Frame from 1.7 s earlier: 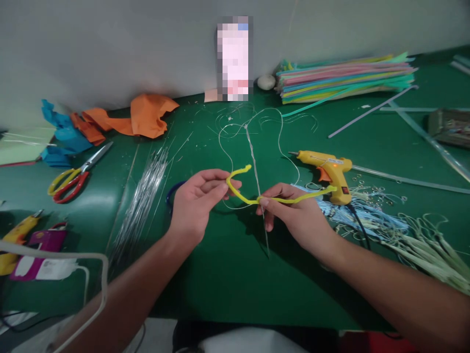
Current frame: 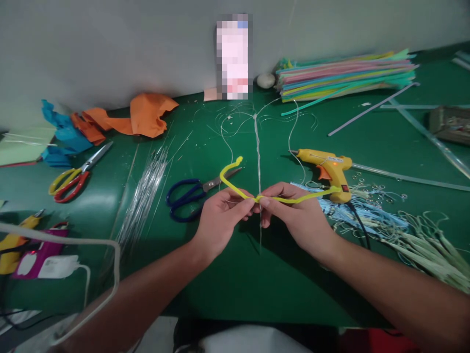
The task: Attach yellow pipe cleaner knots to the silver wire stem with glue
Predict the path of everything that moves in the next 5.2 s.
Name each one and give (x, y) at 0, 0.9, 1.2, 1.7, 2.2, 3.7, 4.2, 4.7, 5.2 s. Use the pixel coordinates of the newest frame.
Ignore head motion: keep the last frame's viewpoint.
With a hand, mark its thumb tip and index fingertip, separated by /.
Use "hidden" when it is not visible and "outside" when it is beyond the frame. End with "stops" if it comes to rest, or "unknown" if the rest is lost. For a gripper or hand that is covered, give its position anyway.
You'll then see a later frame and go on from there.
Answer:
silver wire butterfly frame with yellow pipe cleaner: (258, 197) (252, 195) (250, 193) (250, 192) (251, 202) (250, 212) (250, 212) (248, 215) (247, 187)
yellow hot glue gun: (331, 168) (331, 168) (331, 168) (331, 168) (331, 168) (362, 143) (375, 108) (253, 101) (184, 185)
left hand: (256, 200)/(251, 200) (250, 198)/(246, 198) (246, 194)/(244, 195) (245, 196)/(244, 195) (249, 201)/(243, 209) (236, 206)/(229, 216) (234, 205)/(229, 215) (217, 185)/(224, 179) (205, 194)/(207, 194)
right hand: (257, 198)/(263, 202) (260, 196)/(265, 197) (262, 196)/(265, 197) (263, 196)/(265, 210) (260, 231)/(265, 234) (390, 152)/(349, 163) (371, 123)/(369, 130) (261, 123)/(277, 121) (229, 223)/(228, 225)

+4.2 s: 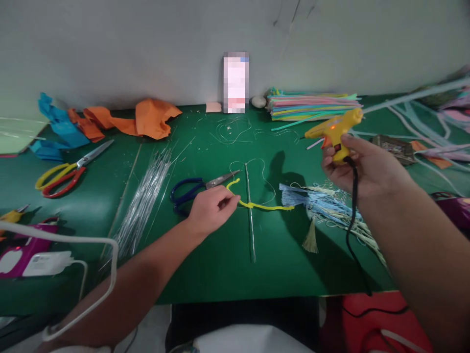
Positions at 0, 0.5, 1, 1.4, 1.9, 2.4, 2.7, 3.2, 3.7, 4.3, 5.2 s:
silver wire butterfly frame with yellow pipe cleaner: (250, 204) (251, 204) (250, 181) (249, 196) stops
yellow hot glue gun: (336, 130) (256, 117) (199, 178) (205, 193) (211, 202) (214, 202) stops
left hand: (237, 198)/(232, 208) (226, 179)/(230, 176) (216, 186)/(215, 187) (214, 198)/(219, 210) (222, 206)/(221, 223) (224, 208)/(222, 226) (224, 208)/(220, 228) (225, 209)/(219, 228) (223, 210)/(216, 229) (223, 211)/(215, 231) (221, 212)/(213, 232)
right hand: (334, 140)/(333, 145) (262, 133)/(274, 133) (236, 209)/(235, 211) (244, 205)/(244, 205) (256, 203)/(258, 204) (257, 198)/(256, 201) (253, 197)/(254, 199) stops

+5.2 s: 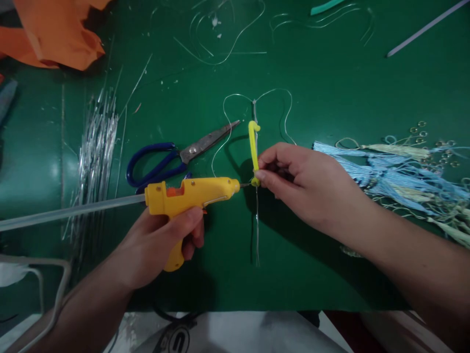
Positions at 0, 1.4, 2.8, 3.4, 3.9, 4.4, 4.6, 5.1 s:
yellow hot glue gun: (184, 201) (177, 200) (67, 126) (58, 123) (95, 152) (169, 195) (180, 199) (182, 198)
left hand: (201, 209)/(193, 237) (195, 209)/(196, 232) (63, 132)/(131, 158) (52, 129)/(124, 152) (103, 158)/(144, 181) (188, 203)/(195, 219) (197, 206)/(203, 224) (199, 206)/(203, 226)
right hand: (261, 173)/(257, 176) (260, 175)/(256, 174) (260, 182)/(250, 182) (259, 183)/(249, 185) (253, 180)/(252, 184) (270, 185)/(267, 182) (273, 184)/(266, 181) (261, 181)/(262, 176)

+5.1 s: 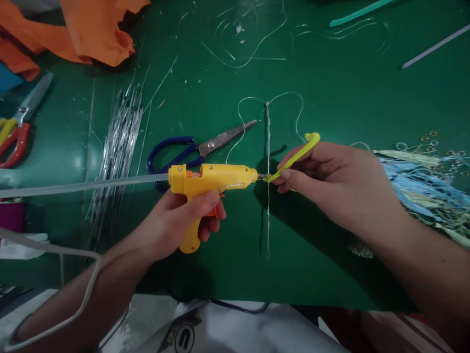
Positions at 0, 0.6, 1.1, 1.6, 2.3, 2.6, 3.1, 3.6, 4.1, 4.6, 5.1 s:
yellow hot glue gun: (203, 186) (204, 186) (204, 185) (204, 184) (204, 185) (204, 184) (203, 184) (202, 183) (206, 185) (194, 183) (177, 178)
left hand: (219, 194)/(219, 215) (219, 191)/(220, 216) (223, 188)/(218, 218) (222, 188)/(214, 220) (223, 190)/(211, 224) (222, 189)/(210, 223) (220, 188)/(209, 222) (220, 188)/(216, 218) (224, 192)/(221, 217) (214, 192)/(212, 216) (193, 186)/(197, 208)

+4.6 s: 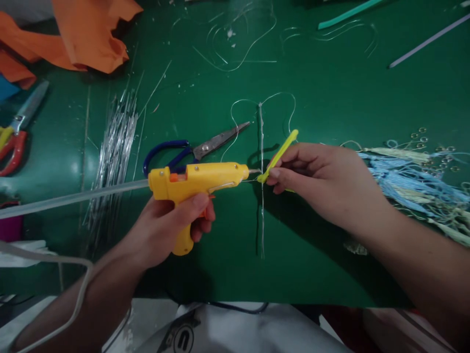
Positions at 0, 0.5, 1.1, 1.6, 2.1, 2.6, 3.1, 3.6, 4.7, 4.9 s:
yellow hot glue gun: (189, 186) (170, 182) (144, 176) (141, 172) (131, 161) (125, 122) (140, 88) (142, 84) (163, 97) (163, 97)
left hand: (208, 194)/(208, 218) (186, 189)/(192, 211) (160, 181)/(181, 214) (154, 178)/(177, 208) (142, 165)/(170, 198) (101, 112)/(160, 157) (119, 62)/(162, 104) (126, 64)/(156, 116) (246, 181)/(241, 183) (249, 179)/(253, 177)
right hand: (268, 172)/(268, 176) (266, 179)/(267, 177) (266, 181)/(261, 184) (267, 182)/(258, 184) (267, 182)/(265, 189) (266, 186)/(258, 182) (265, 189)/(259, 184) (265, 187)/(260, 185) (269, 185)/(262, 180) (276, 178)/(272, 178)

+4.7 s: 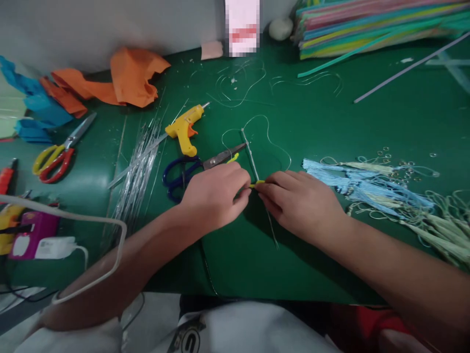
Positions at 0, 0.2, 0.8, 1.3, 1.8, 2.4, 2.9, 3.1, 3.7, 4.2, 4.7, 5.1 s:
silver wire butterfly frame with yellow pipe cleaner: (258, 182) (262, 179) (261, 179) (262, 179) (263, 179) (279, 161) (272, 168) stops
left hand: (245, 187)/(242, 189) (248, 186)/(251, 185) (251, 190)/(252, 187) (251, 188)/(250, 186) (253, 189)/(250, 184) (249, 163)/(246, 174) (249, 163)/(252, 167) (254, 163)/(253, 169) (258, 163)/(255, 170) (257, 164)/(255, 171) stops
right hand: (264, 191)/(259, 188) (270, 186)/(267, 187) (270, 181)/(267, 178) (268, 181)/(268, 179) (270, 181)/(271, 180) (278, 169)/(285, 168) (272, 171)/(280, 170) (271, 170)/(279, 171) (274, 165)/(278, 170) (276, 167)/(276, 169) (274, 167)/(276, 171) (270, 168)/(275, 172)

